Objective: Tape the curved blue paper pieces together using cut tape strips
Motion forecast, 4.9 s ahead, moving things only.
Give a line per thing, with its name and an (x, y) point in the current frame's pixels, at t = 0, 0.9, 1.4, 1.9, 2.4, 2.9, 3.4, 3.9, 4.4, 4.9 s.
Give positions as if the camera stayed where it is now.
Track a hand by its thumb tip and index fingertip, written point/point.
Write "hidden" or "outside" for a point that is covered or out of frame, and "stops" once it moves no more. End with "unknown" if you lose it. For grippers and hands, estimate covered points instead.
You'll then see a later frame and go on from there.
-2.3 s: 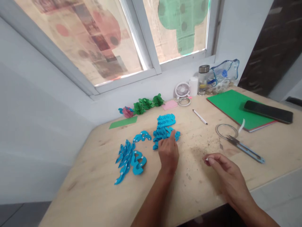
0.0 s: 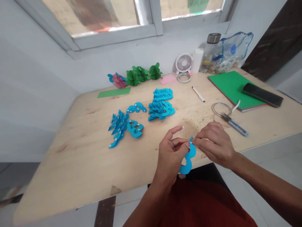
curved blue paper piece: (188, 158) (185, 159) (185, 156) (190, 149) (184, 148) (188, 154) (201, 152) (175, 146) (171, 147) (171, 147)
left hand: (192, 143)/(183, 128) (188, 145)/(179, 129) (186, 141)/(177, 128) (187, 141)/(178, 128) (185, 147)/(176, 131) (189, 153)/(182, 134) (200, 151)/(193, 134) (175, 144)/(169, 132) (172, 147)/(167, 134) (172, 147)/(167, 134)
right hand: (197, 143)/(193, 145) (191, 146)/(187, 148) (189, 144)/(187, 140) (191, 142)/(191, 143) (187, 134)/(186, 136) (187, 137)/(183, 135) (194, 133)/(194, 134) (202, 131)/(199, 132) (198, 130)/(196, 133) (199, 132)/(198, 134)

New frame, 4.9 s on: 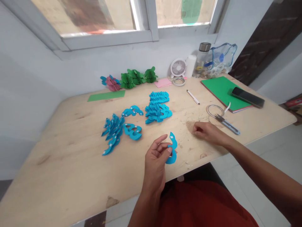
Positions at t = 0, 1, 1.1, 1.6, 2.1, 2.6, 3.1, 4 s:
curved blue paper piece: (173, 148) (182, 133) (181, 131) (178, 134) stops
thin roll of white tape: (215, 112) (215, 112) (215, 112) (215, 112) (214, 111) (219, 118) (214, 122) (220, 129)
blue-handled thread snips: (228, 124) (227, 127) (226, 127) (248, 117) (250, 123) (246, 124) (244, 132) (247, 135)
left hand: (173, 148)/(167, 135) (181, 135)/(176, 126) (179, 134)/(175, 124) (198, 120)/(200, 116) (225, 109)/(225, 110) (222, 118)/(226, 118) (218, 125)/(222, 117) (224, 128)/(227, 128)
right hand: (197, 132)/(196, 135) (221, 123)/(224, 122) (220, 124)/(223, 123) (242, 114)/(240, 118) (253, 115)/(240, 118) (249, 120)/(236, 122) (242, 132)/(238, 128) (242, 135)/(239, 131)

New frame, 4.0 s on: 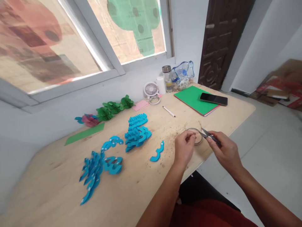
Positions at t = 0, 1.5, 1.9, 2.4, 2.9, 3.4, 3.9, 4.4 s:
curved blue paper piece: (158, 153) (158, 153) (158, 153) (158, 153) (158, 153) (159, 148) (156, 157) (151, 162)
blue-handled thread snips: (211, 137) (212, 122) (211, 125) stops
left hand: (193, 135)/(197, 134) (172, 164)/(173, 167) (167, 168)/(167, 171) (161, 177)/(160, 182) (154, 170)/(157, 175) (157, 152)/(159, 150) (156, 156)/(154, 159) (154, 163)/(155, 162)
right hand: (207, 139)/(206, 135) (210, 124)/(212, 121) (190, 145)/(187, 143) (166, 175)/(160, 177) (170, 162)/(169, 165) (176, 158)/(177, 159) (164, 159)/(162, 158) (157, 161)/(156, 162)

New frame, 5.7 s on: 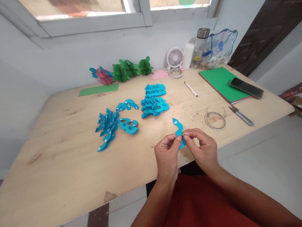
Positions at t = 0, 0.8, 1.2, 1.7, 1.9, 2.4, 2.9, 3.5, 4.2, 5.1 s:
left hand: (182, 137)/(182, 136) (181, 137)/(180, 137) (181, 137)/(180, 137) (181, 138)/(180, 137) (182, 138)/(181, 137) (180, 138)/(181, 138) (178, 137)/(179, 138) (180, 137)/(181, 136) (181, 138)/(180, 136) (175, 142)/(179, 139)
right hand: (186, 136)/(183, 139) (185, 138)/(181, 140) (185, 137)/(183, 139) (186, 138)/(183, 140) (186, 138)/(183, 141) (186, 139)/(181, 140) (189, 142)/(182, 136) (189, 140)/(182, 137) (188, 140)/(180, 138) (182, 150)/(175, 138)

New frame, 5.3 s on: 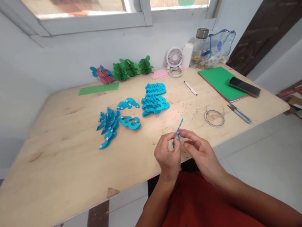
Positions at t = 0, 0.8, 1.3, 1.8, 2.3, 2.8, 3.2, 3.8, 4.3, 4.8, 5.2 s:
curved blue paper piece: (178, 132) (188, 127) (182, 124) (182, 126) (179, 124) (183, 125) stops
thin roll of white tape: (215, 118) (215, 118) (215, 118) (215, 118) (209, 119) (201, 126) (199, 139) (198, 143) (194, 149) (192, 146) (191, 150)
blue-handled thread snips: (240, 113) (240, 113) (240, 113) (240, 113) (240, 113) (240, 113) (240, 113) (239, 111) (212, 120) (212, 127) (213, 129)
left hand: (175, 138)/(179, 136) (190, 136)/(186, 131) (185, 134)/(182, 131) (185, 135)/(180, 133) (183, 131)/(180, 129) (193, 127)/(187, 123) (200, 129)/(200, 126) (190, 133)/(194, 127) (185, 136)/(188, 131) (191, 145)/(187, 134) (197, 144)/(194, 130)
right hand: (184, 144)/(178, 133) (191, 129)/(193, 133) (210, 127)/(206, 128) (221, 124)/(219, 121) (214, 129)/(210, 129) (209, 138)/(204, 138) (231, 124)/(227, 118) (236, 112)/(238, 111) (206, 129)/(200, 120) (198, 136)/(201, 119) (203, 131)/(200, 120)

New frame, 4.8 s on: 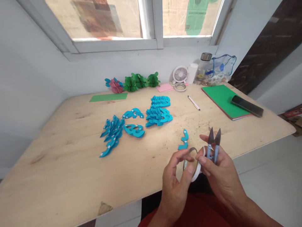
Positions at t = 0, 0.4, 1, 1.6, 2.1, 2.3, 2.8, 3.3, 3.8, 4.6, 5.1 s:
thin roll of white tape: (193, 165) (192, 169) (193, 163) (196, 163) (196, 164) (197, 162) (199, 161) (199, 162) (200, 162) (198, 165) (203, 164)
blue-handled thread snips: (213, 146) (214, 148) (213, 156) (211, 151) (210, 150) (210, 151) (210, 152) (210, 152) (212, 154) (212, 153) (211, 156)
left hand: (191, 163)/(188, 151) (198, 162)/(195, 147) (190, 164)/(190, 156) (195, 167)/(196, 157) (192, 162)/(190, 160) (191, 162)/(190, 160) (193, 160)/(191, 158) (195, 160)/(193, 160) (195, 160)/(193, 160) (189, 161)/(188, 161) (194, 164)/(194, 165)
right hand: (199, 155)/(203, 136) (204, 150)/(202, 137) (211, 148)/(201, 157) (210, 147)/(209, 163) (209, 151)/(201, 154) (209, 153)/(200, 154) (208, 154)/(196, 152) (208, 153)/(198, 155) (208, 153)/(199, 156) (207, 155)/(201, 154) (207, 158)/(197, 156)

